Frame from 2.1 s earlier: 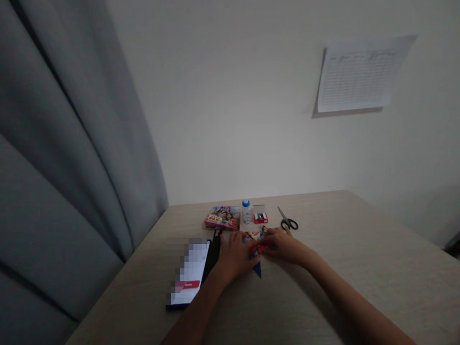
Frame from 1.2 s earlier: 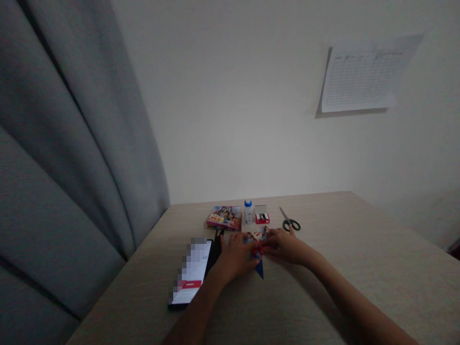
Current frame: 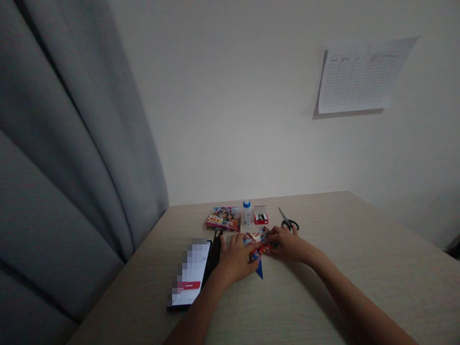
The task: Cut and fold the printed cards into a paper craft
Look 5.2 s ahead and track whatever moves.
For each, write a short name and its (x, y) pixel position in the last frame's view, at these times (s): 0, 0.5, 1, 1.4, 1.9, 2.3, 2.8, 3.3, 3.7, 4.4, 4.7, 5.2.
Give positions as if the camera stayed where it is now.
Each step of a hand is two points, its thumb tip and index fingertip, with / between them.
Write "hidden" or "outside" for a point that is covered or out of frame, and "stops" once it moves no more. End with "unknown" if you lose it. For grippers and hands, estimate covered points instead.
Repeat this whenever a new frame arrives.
folded colorful printed paper craft: (260, 247) (261, 247) (260, 247) (260, 248) (261, 248) (261, 248) (260, 247) (260, 250) (263, 252) (268, 254) (270, 255) (272, 255)
left hand: (259, 262)/(260, 245) (260, 262)/(260, 245) (259, 263)/(259, 241) (259, 262)/(260, 245) (259, 264)/(258, 241) (259, 263)/(260, 243) (258, 264)/(257, 235) (252, 267)/(256, 238) (247, 259)/(254, 235) (247, 257)/(248, 233) (246, 253)/(247, 232) (244, 250)/(244, 231)
right hand: (266, 253)/(264, 247) (267, 254)/(264, 247) (267, 255)/(264, 248) (268, 255)/(264, 248) (268, 254)/(265, 248) (268, 254)/(265, 248) (267, 255)/(265, 247) (272, 243)/(269, 243) (278, 252)/(270, 246) (283, 253)/(278, 251) (286, 251)/(281, 251) (286, 255)/(281, 249)

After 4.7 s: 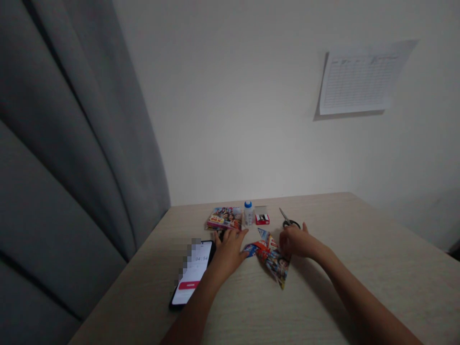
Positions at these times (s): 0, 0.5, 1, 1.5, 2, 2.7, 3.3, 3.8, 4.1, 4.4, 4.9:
left hand: (247, 252)/(248, 232) (245, 250)/(245, 231) (249, 247)/(249, 233) (261, 258)/(265, 250) (267, 262)/(268, 252) (267, 264)/(267, 258) stops
right hand: (287, 251)/(282, 251) (287, 255)/(282, 249) (275, 230)/(271, 227) (274, 250)/(272, 245) stops

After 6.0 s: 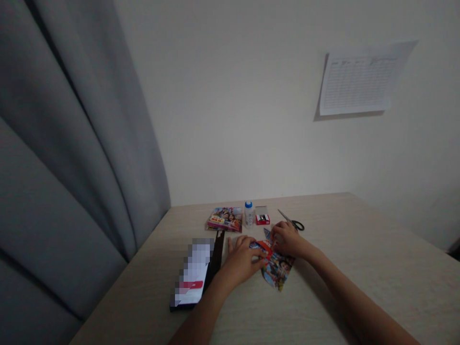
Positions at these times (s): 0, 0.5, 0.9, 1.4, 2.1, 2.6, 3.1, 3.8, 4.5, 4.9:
left hand: (266, 264)/(267, 258) (267, 264)/(267, 258) (267, 264)/(268, 258) (266, 263)/(267, 258) (266, 264)/(267, 258) (265, 265)/(267, 257) (266, 268)/(267, 255) (263, 262)/(263, 251) (250, 248)/(249, 239) (247, 245)/(244, 238)
right hand: (276, 248)/(272, 238) (276, 245)/(270, 235) (273, 246)/(269, 237) (276, 247)/(269, 234) (279, 249)/(272, 232) (282, 250)/(270, 224) (283, 252)/(271, 223) (279, 251)/(271, 225) (265, 230)/(259, 224) (257, 224)/(245, 216)

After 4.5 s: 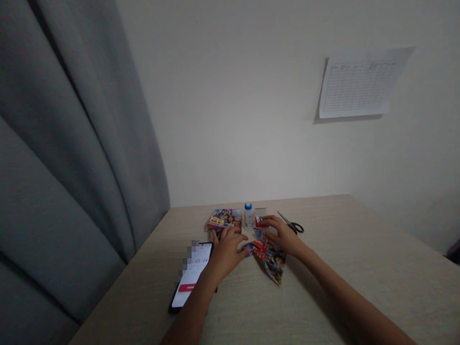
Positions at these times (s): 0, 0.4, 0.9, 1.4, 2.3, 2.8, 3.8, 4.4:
clear glue bottle with blue cap: (249, 216) (249, 216) (260, 211) (278, 220) (270, 232) stops
left hand: (250, 250)/(249, 241) (246, 247)/(244, 240) (248, 248)/(247, 240) (258, 253)/(261, 249) (259, 263)/(261, 257) stops
right hand: (265, 232)/(258, 226) (257, 226)/(245, 218) (267, 223)/(257, 205) (282, 225)/(277, 208) (264, 239)/(265, 236) (264, 246)/(264, 237) stops

